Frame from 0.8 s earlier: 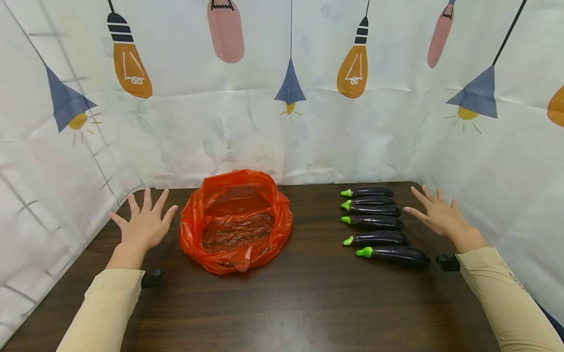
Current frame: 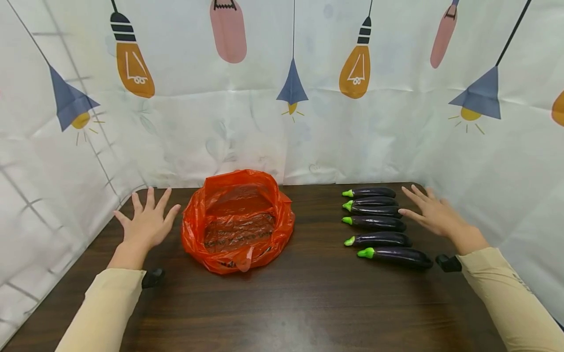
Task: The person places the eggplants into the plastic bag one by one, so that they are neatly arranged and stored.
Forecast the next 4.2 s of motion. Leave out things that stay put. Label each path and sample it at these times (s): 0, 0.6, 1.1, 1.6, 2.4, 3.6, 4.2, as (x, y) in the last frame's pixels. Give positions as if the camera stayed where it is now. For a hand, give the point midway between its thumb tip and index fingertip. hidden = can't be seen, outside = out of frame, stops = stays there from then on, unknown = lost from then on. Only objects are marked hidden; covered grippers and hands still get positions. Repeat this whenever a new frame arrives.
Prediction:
right hand: (395, 199) (385, 203) (378, 208) (374, 214) (373, 220) (375, 222) (375, 225)

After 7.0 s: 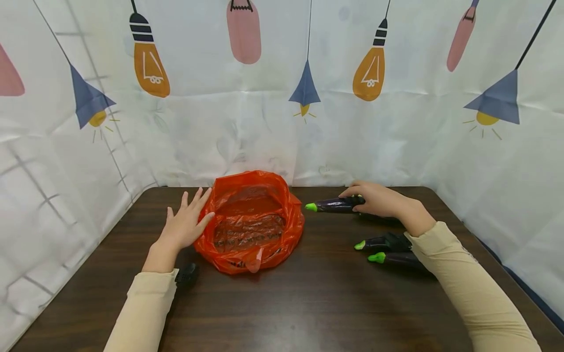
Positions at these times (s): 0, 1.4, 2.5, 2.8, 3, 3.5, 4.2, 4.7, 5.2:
purple eggplant with green stem: (337, 205) (267, 218) (248, 227) (247, 230) (247, 233) (248, 239) stops
right hand: (339, 207) (269, 219) (248, 227) (248, 231) (247, 234) (246, 240) (245, 240) (247, 235) (256, 233)

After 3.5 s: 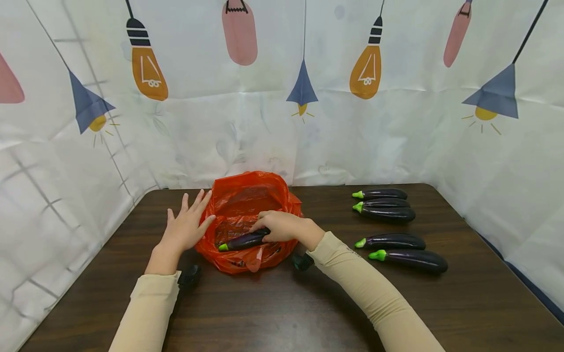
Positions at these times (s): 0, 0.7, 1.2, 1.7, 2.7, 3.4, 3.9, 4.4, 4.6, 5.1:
right hand: (246, 240) (245, 240) (247, 235) (256, 233) (307, 227) (340, 226) (360, 232) (374, 233) (378, 236) (381, 240)

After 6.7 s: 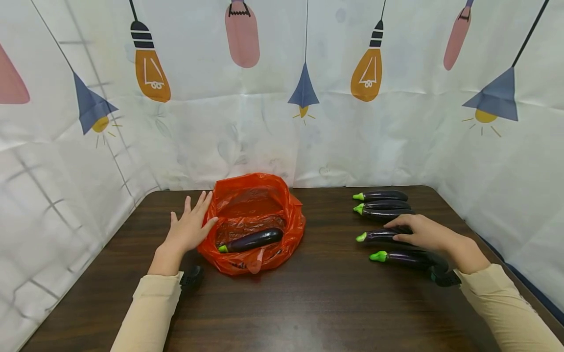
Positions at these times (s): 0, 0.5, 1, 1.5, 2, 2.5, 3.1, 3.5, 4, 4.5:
purple eggplant with pale green stem: (389, 236) (373, 232) (351, 230) (329, 227) (312, 225) (291, 220) (271, 220) (263, 214) (252, 216) (246, 224)
right hand: (381, 236) (367, 233) (348, 231) (326, 228) (307, 226) (287, 222) (267, 220) (258, 215) (247, 218) (239, 224)

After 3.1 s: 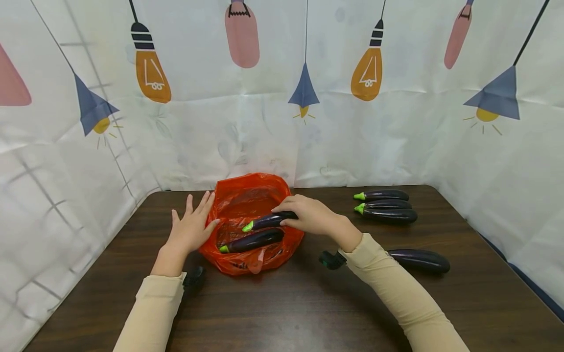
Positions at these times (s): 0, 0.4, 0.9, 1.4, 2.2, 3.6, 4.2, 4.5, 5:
purple eggplant with pale green stem: (271, 220) (263, 215) (252, 217) (246, 224) (244, 228) (244, 228) (246, 228) stops
right hand: (267, 221) (259, 216) (247, 218) (240, 224) (237, 228) (236, 227) (237, 226) (237, 227) (241, 228)

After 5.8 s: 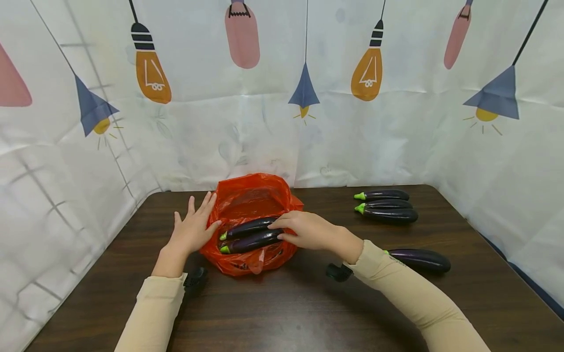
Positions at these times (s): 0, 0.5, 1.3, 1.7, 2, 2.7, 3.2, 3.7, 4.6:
right hand: (265, 236) (287, 235) (333, 232) (351, 233) (365, 235) (387, 248) (396, 254) (402, 261) (402, 258)

